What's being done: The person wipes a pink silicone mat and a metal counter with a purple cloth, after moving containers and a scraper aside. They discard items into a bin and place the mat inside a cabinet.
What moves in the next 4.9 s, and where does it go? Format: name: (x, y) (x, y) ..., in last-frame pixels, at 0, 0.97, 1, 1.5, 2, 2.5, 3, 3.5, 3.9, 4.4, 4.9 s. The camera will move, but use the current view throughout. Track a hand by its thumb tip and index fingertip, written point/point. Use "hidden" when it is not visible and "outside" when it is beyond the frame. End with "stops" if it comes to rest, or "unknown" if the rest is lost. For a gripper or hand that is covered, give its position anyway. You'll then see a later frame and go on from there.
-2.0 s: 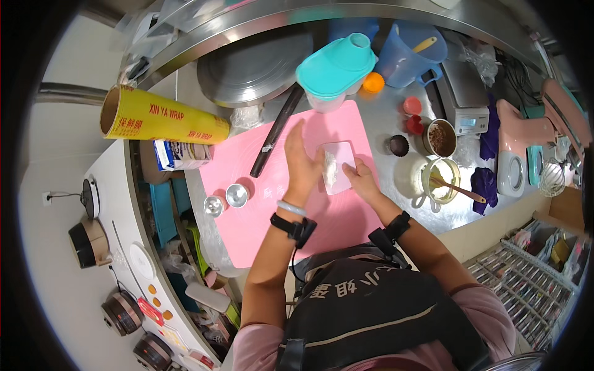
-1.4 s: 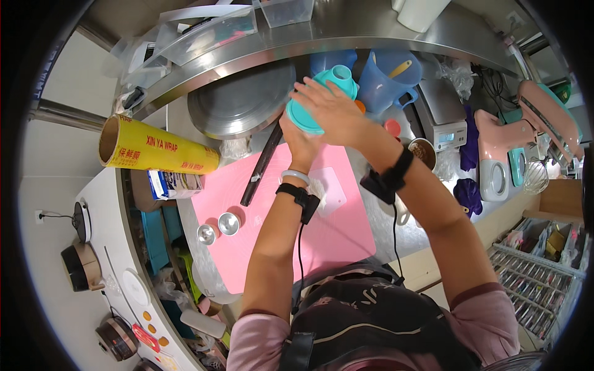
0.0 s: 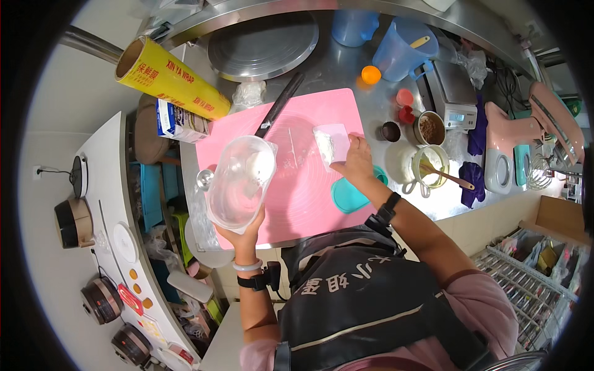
clear plastic container: (241, 183) (284, 187) (286, 188) (289, 180) (220, 206) (307, 101) stops
teal lid with spout: (356, 192) (356, 192) (356, 192) (356, 192) (356, 192) (356, 192) (356, 192) (356, 192) (356, 192) (356, 192) (371, 192)
pale pink dough scraper: (331, 147) (327, 130) (317, 137) (298, 175) (292, 133) (314, 166) (344, 150) (307, 172) (316, 98) (333, 177) (328, 162)
left hand: (261, 205)/(219, 189) (290, 212)/(257, 179) (293, 211)/(261, 177) (298, 204)/(265, 173) (242, 231)/(200, 212) (313, 127)/(281, 94) (300, 187)/(278, 170) (307, 184)/(288, 166) (303, 115)/(296, 96) (275, 117)/(272, 102) (266, 145)/(264, 133)
right hand: (333, 165)/(349, 137) (355, 139)/(349, 130) (349, 143)/(344, 133) (335, 178)/(322, 176) (316, 140)/(310, 132) (339, 174)/(334, 167) (358, 154)/(361, 147) (318, 178)/(321, 176) (341, 98)/(342, 89) (344, 171)/(345, 160) (383, 191)/(391, 187)

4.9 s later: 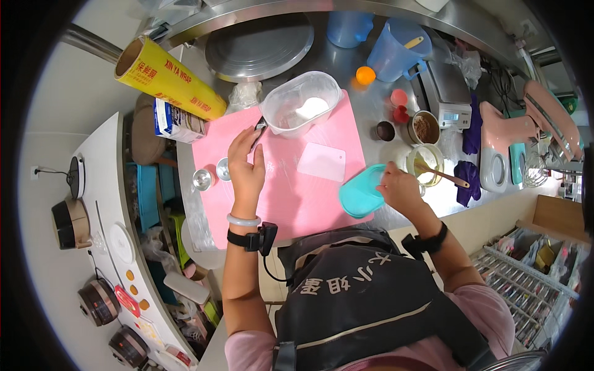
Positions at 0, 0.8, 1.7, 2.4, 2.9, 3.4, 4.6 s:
clear plastic container: (301, 104) (306, 116) (311, 95) (302, 109) stops
teal lid with spout: (365, 190) (309, 92) (303, 76) (301, 80) stops
pale pink dough scraper: (322, 161) (322, 161) (320, 167) (312, 170) stops
dark brown cupcake liners: (384, 131) (384, 131) (384, 131) (384, 131) (384, 131) (399, 98) (372, 120)
left hand: (261, 144)/(259, 132) (305, 122)/(281, 76) (327, 125)/(319, 95) (293, 171)/(288, 176) (205, 174)/(196, 177) (212, 174)/(206, 176) (214, 188)/(209, 187)
right hand: (378, 189)/(385, 186) (333, 90)/(335, 91) (328, 176)/(330, 157) (459, 177)/(474, 170) (402, 200)/(405, 197) (408, 95)/(407, 96) (399, 108)/(399, 102)

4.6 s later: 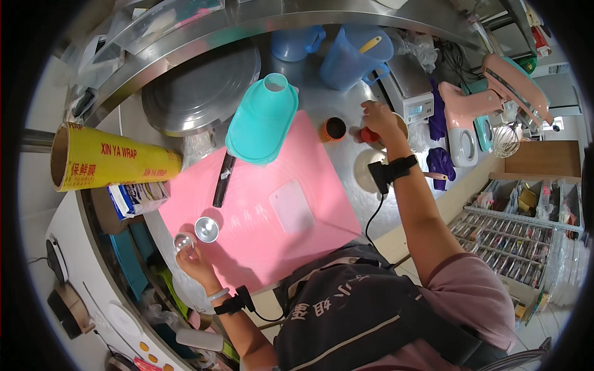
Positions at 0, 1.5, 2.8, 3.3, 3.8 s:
small round metal mold: (184, 244) (217, 231) (242, 236) (289, 205) (342, 138)
small round metal mold: (207, 229) (218, 227) (291, 198) (293, 200) (338, 136)
left hand: (196, 246)/(190, 247) (232, 232)/(204, 221) (233, 234)/(228, 233) (246, 216)/(264, 210) (233, 205)/(261, 206)
right hand: (363, 114)/(361, 107) (218, 223)/(214, 211) (250, 211)/(256, 209) (298, 189)/(294, 183) (346, 132)/(349, 131)

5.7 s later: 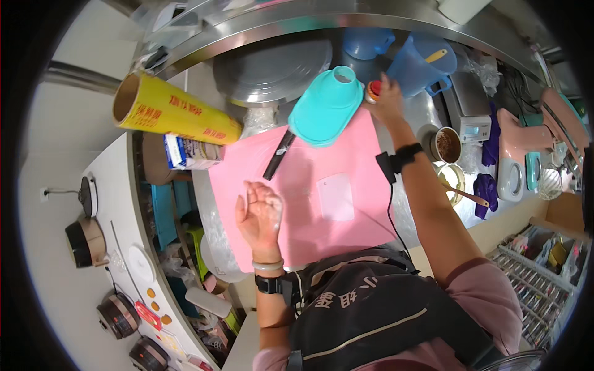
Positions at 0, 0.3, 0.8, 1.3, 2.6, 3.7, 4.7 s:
blue and white carton: (192, 152) (192, 152) (192, 152) (182, 148) (357, 291) (472, 354) outside
left hand: (238, 197)/(244, 189) (236, 182)/(247, 191) (273, 204)/(271, 190) (203, 162)/(169, 169) (347, 297)/(344, 283) (470, 327)/(486, 323) (464, 308)/(466, 303)
right hand: (372, 99)/(383, 74) (386, 163)/(385, 167) (517, 205)/(521, 201) (486, 185)/(482, 184) (391, 293)/(386, 284) (468, 354)/(468, 362) outside

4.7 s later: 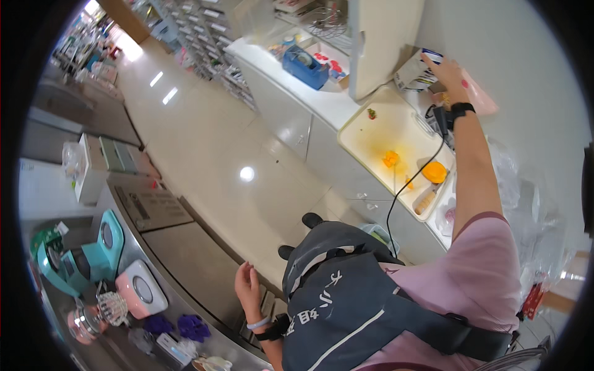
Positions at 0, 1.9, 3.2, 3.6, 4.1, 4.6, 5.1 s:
blue and white carton: (419, 70) hidden hidden hidden hidden hidden (453, 226)
scrap of clear plastic wrap: hidden (191, 348) (212, 341) (231, 361) (212, 351) (223, 354) (345, 318)
left hand: (253, 270)/(248, 264) outside/(245, 367) outside outside (296, 358)/(295, 355) (303, 346)/(301, 343) (351, 310)/(345, 313)
right hand: (427, 58)/(446, 59) (195, 342)/(187, 345) (210, 337)/(208, 341) (229, 355)/(230, 357) (214, 344)/(215, 349) (225, 349)/(225, 351) (341, 317)/(347, 317)

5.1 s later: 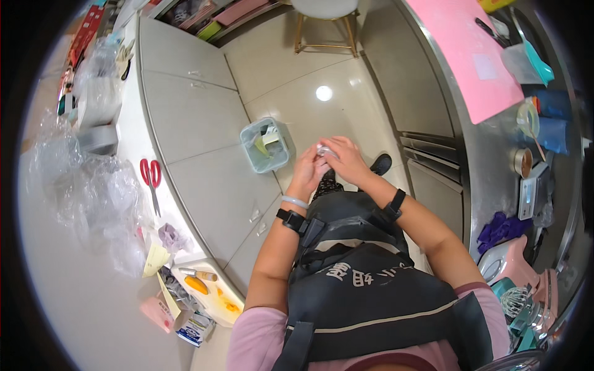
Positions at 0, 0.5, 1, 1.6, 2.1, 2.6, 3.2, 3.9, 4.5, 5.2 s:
clear plastic container: (518, 64) (518, 64) (518, 64) (518, 64) (518, 64) (518, 64) (518, 64) (527, 73) (468, 3) outside
teal lid with spout: (538, 63) (538, 63) (538, 63) (538, 63) (538, 63) (538, 63) (538, 63) (541, 73) outside outside
purple cloth: (494, 234) (494, 234) (489, 212) (469, 153) (492, 194) stops
left hand: (314, 145)/(323, 144) (251, 156)/(255, 155) (385, 146)/(387, 154) (426, 134)/(433, 146) (296, 114)/(294, 120) (302, 71)/(296, 69) (521, 59)/(528, 40) (531, 79)/(535, 56) outside outside
right hand: (329, 155)/(323, 144) (464, 175)/(476, 173) (488, 197)/(499, 201) (451, 144)/(455, 133) (488, 186)/(499, 183) (498, 163)/(510, 159) (500, 87)/(498, 89) (525, 102)/(523, 108) (512, 101)/(519, 105) (518, 90)/(523, 93)

